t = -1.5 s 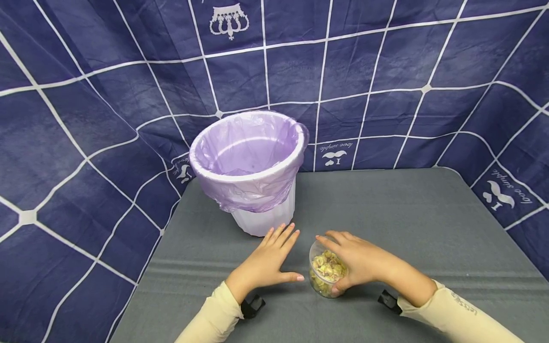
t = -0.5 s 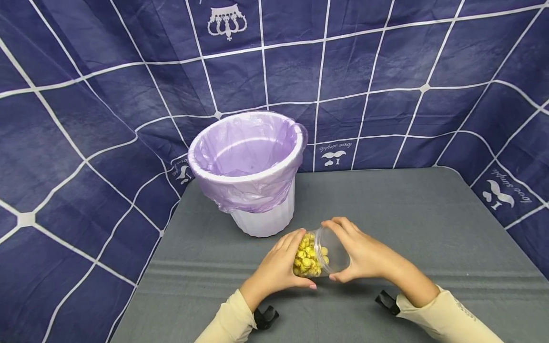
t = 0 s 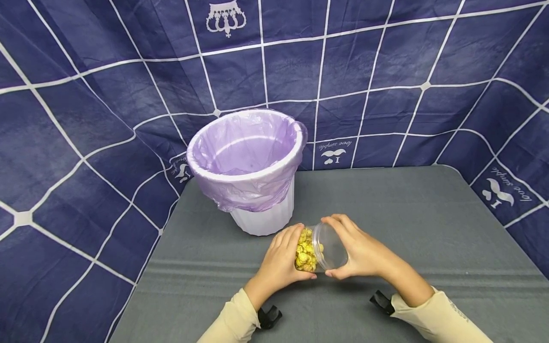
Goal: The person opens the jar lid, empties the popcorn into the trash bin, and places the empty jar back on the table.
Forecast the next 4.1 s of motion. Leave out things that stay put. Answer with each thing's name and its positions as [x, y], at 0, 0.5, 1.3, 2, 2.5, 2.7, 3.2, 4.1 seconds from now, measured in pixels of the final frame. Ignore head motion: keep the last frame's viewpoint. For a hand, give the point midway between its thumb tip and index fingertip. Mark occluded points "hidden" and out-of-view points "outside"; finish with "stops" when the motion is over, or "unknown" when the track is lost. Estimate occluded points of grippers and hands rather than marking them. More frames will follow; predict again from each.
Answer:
clear round jar lid: [331, 248] [328, 250] [328, 252] [327, 246] [327, 247] [326, 247] [321, 254] [324, 254]
left hand: [307, 255] [304, 254] [302, 254] [301, 251] [300, 252] stops
right hand: [322, 250] [321, 253] [320, 257] [319, 240] [316, 246] [314, 252] [310, 257] [315, 257]

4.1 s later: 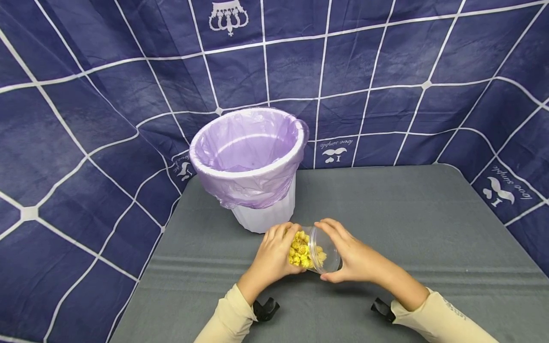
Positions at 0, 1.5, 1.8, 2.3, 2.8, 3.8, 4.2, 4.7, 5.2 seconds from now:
clear round jar lid: [325, 251] [327, 247] [329, 243] [328, 246] [330, 241] [330, 249] [339, 244] [368, 222] [381, 233]
right hand: [317, 253] [320, 251] [323, 233] [316, 247] [322, 234] [322, 258] [330, 252] [358, 224] [373, 233]

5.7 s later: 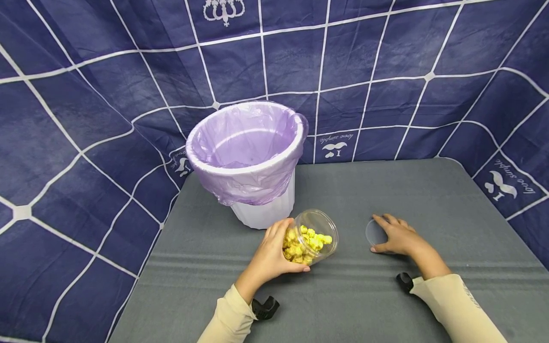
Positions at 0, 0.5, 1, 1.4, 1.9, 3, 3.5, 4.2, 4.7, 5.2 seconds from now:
clear plastic jar: [309, 238] [306, 238] [304, 237] [303, 238] [302, 239] [255, 205] [231, 141] [224, 96] [228, 91] [225, 104]
clear round jar lid: [385, 235] [374, 238] stops
yellow popcorn: [305, 244] [300, 242] [298, 241] [297, 242] [297, 243] [260, 209] [238, 151] [220, 109] [222, 98] [230, 114]
left hand: [299, 247] [295, 247] [294, 247] [293, 249] [292, 248] [246, 214] [224, 151] [212, 103] [217, 90] [215, 103]
right hand: [372, 235] [358, 197] [328, 152] [313, 135] [296, 129] [292, 132] stops

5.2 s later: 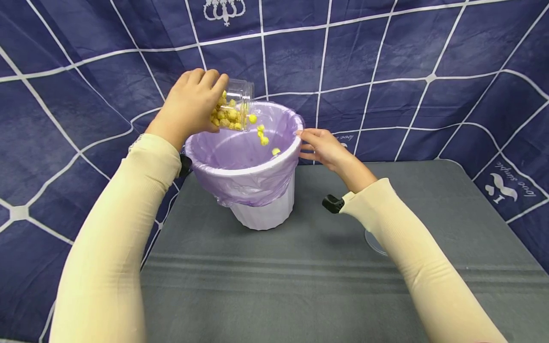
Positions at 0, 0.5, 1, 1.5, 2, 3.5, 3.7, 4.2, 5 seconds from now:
clear plastic jar: [225, 104] [226, 101] [225, 95] [230, 98] [227, 96] [282, 139] [291, 164] [299, 207] [296, 230]
left hand: [214, 103] [221, 89] [233, 91] [232, 93] [214, 100] [272, 151] [281, 176] [288, 217] [287, 238]

